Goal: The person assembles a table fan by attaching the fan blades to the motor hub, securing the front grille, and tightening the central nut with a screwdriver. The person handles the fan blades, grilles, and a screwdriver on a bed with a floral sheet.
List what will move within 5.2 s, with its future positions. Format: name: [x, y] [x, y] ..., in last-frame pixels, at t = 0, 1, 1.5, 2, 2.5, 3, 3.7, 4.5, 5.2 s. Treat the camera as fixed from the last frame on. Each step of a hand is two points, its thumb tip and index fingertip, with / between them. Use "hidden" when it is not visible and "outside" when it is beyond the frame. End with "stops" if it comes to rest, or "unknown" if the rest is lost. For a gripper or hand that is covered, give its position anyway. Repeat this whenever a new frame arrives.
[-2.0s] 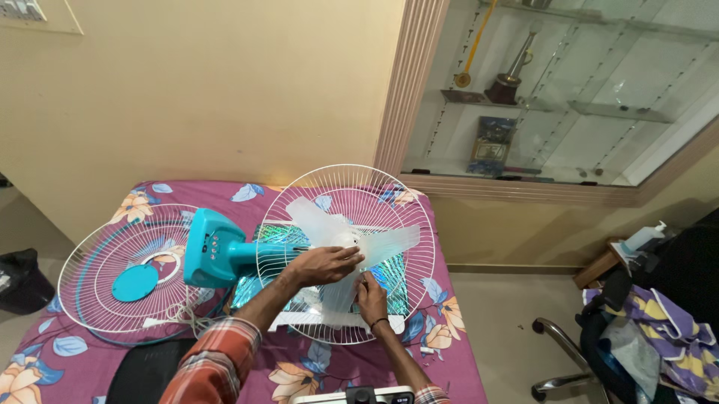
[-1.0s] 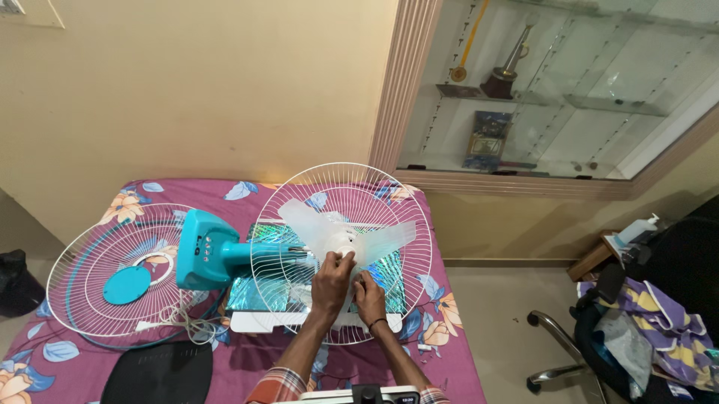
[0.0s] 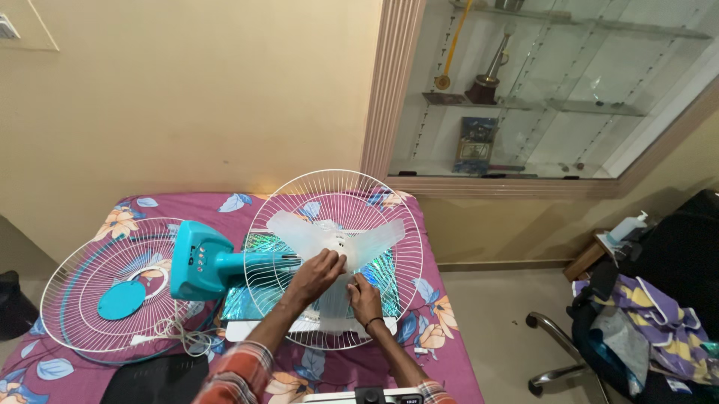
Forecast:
left hand: [342, 268]/[340, 258] [327, 273]/[344, 261] [330, 273]/[337, 260] [342, 273]/[330, 271] [326, 272]/[330, 259] [340, 277]/[330, 256] [347, 263]/[328, 273] [344, 274]/[331, 258] [346, 265]/[324, 267]

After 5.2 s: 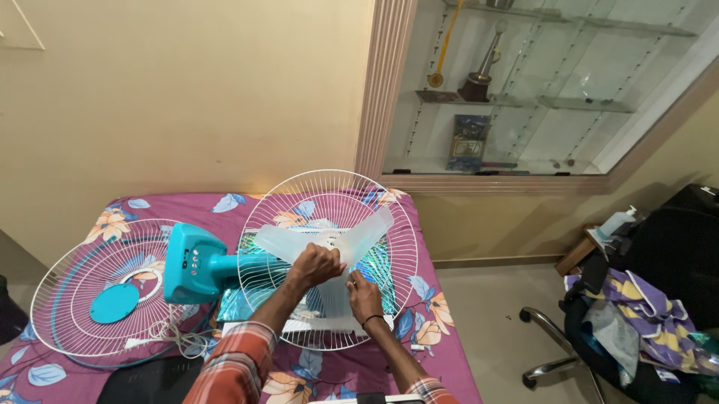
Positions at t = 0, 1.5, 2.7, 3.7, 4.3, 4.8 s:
left hand: [344, 263]/[322, 265] [346, 268]/[321, 267] [339, 274]/[324, 256] [342, 255]/[328, 270] [317, 282]/[300, 291] [237, 315]/[231, 329]

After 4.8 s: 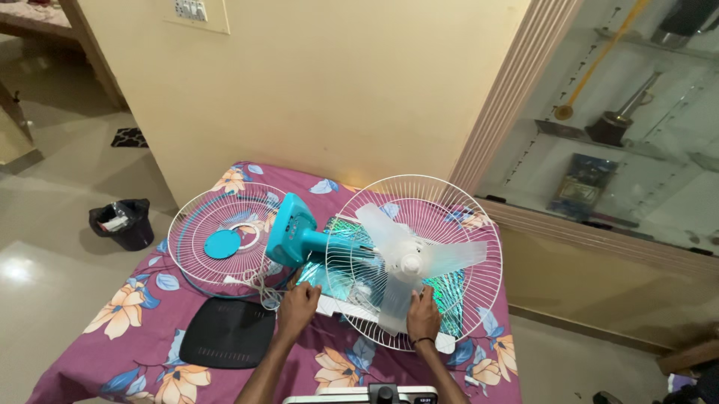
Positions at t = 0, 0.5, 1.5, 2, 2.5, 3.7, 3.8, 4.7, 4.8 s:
teal table fan with white blades and rear grille: [384, 251] [379, 254] [385, 257] [383, 257] [387, 239] [393, 194] [395, 194] [385, 205] [385, 204]
left hand: [319, 286]/[310, 297] [321, 277]/[315, 281] [324, 265]/[334, 245] [334, 255]/[339, 236] [337, 245]/[341, 230] [352, 194]/[353, 191] [353, 197]/[354, 194] [347, 214]/[349, 198] [344, 211]/[347, 198]
right hand: [414, 293]/[424, 288] [403, 312]/[420, 299] [457, 315]/[482, 325] [474, 317]/[459, 316] [480, 292]/[465, 289] [466, 233]/[456, 236] [464, 233]/[455, 237] [455, 233]/[453, 237] [455, 230]/[453, 235]

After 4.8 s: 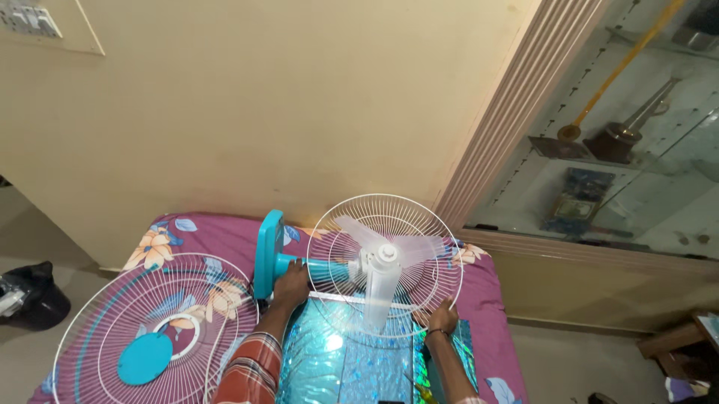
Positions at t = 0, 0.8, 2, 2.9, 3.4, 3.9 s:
left hand: [305, 280]/[306, 260] [344, 306]/[338, 284] [298, 390]/[289, 370] [349, 318]/[328, 301] [348, 323]/[327, 299] [326, 335]/[312, 315]
right hand: [451, 294]/[447, 295] [428, 322]/[461, 310] [373, 367]/[387, 345] [415, 314]/[425, 318] [421, 321]/[428, 313] [416, 328]/[425, 326]

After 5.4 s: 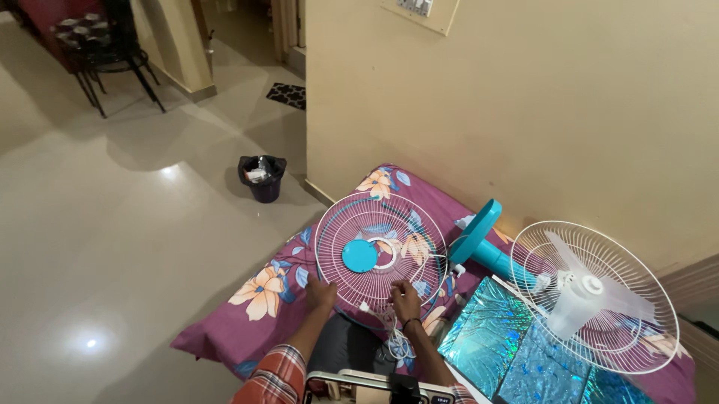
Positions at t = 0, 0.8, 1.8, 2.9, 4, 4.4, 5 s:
white wire front grille: [381, 252] [373, 254] [354, 243] [348, 241] [550, 347] [586, 401] [525, 392]
round teal grille cap: [359, 256] [359, 256] [334, 245] [326, 247] [515, 328] [546, 375] [491, 382]
left hand: [334, 281]/[311, 274] [325, 287]/[311, 278] [318, 278]/[306, 270] [308, 285]/[300, 277] [464, 340]/[459, 325] [488, 376]/[480, 367] [453, 386]/[448, 368]
right hand: [393, 285]/[391, 280] [406, 290]/[407, 284] [387, 295]/[398, 286] [401, 299]/[407, 286] outside outside outside

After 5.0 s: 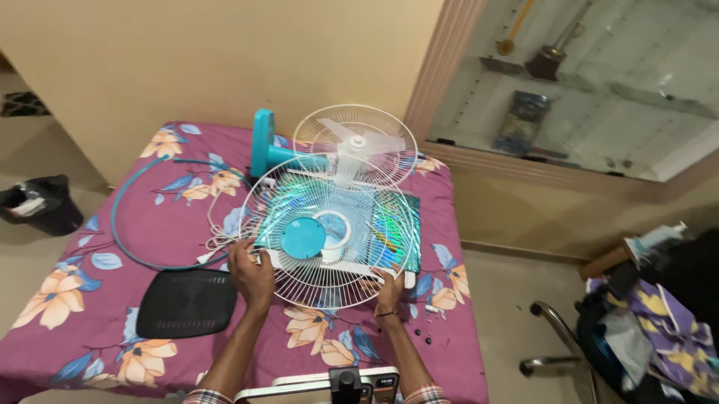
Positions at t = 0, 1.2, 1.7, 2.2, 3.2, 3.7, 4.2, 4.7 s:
white wire front grille: [328, 230] [331, 231] [334, 231] [334, 236] [290, 240] [284, 238] stops
round teal grille cap: [303, 238] [306, 230] [301, 217] [277, 217] [290, 224] [289, 228] [321, 219] [405, 252]
left hand: [263, 251]/[251, 240] [308, 250]/[317, 233] [295, 233]/[300, 219] [271, 240]/[276, 223] [286, 241]/[290, 230] [287, 240]/[292, 230] [317, 236]/[321, 224] [387, 267]/[406, 263]
right hand: [383, 273]/[390, 260] [394, 263]/[411, 256] [385, 257]/[404, 243] [386, 267]/[410, 262] [359, 264]/[369, 252] [358, 250]/[367, 247] [385, 259]/[393, 254] [426, 265]/[418, 266]

